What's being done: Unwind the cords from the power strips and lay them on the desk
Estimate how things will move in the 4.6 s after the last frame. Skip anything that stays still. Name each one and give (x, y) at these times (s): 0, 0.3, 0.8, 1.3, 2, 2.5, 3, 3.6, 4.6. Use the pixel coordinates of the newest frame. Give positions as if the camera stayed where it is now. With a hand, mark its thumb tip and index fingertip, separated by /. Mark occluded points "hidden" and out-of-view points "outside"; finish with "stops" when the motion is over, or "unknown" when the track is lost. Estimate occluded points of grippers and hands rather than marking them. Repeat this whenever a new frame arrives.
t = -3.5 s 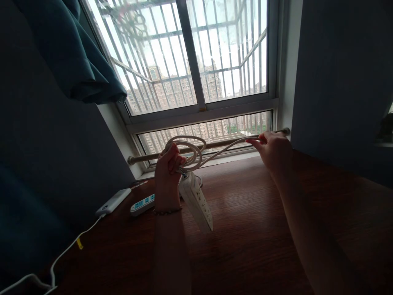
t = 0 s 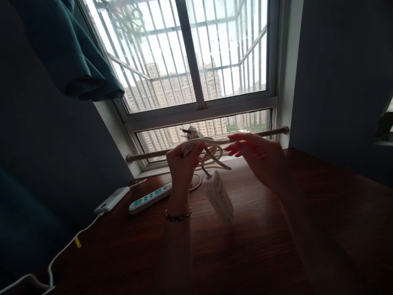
white power strip with coiled cord: (219, 197) (220, 220) (232, 228) (224, 223) (224, 237) (230, 215) (245, 185) (228, 192) (146, 230)
left hand: (205, 143)/(200, 152) (215, 146)/(205, 162) (233, 154)/(225, 157) (213, 158)/(204, 163) (206, 147)/(202, 155) (219, 146)/(213, 143) (241, 193)/(210, 166) (228, 222)/(216, 178) unknown
right hand: (237, 144)/(230, 135) (240, 138)/(231, 150) (249, 132)/(246, 143) (289, 124)/(289, 126) (244, 156)/(238, 123) (234, 150)/(231, 137) (267, 128)/(272, 121) (267, 141)/(271, 132) (181, 194)/(183, 190)

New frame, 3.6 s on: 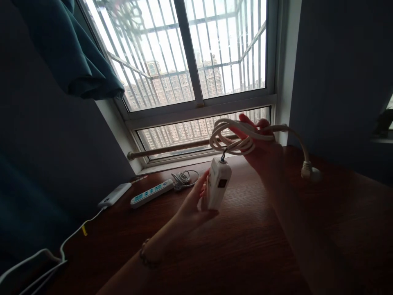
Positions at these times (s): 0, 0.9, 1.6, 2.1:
white power strip with coiled cord: (218, 184) (146, 221) (150, 217) (153, 217)
right hand: (253, 136)/(257, 128) (179, 189)/(181, 185) (188, 192)/(193, 189) (191, 196)/(196, 193)

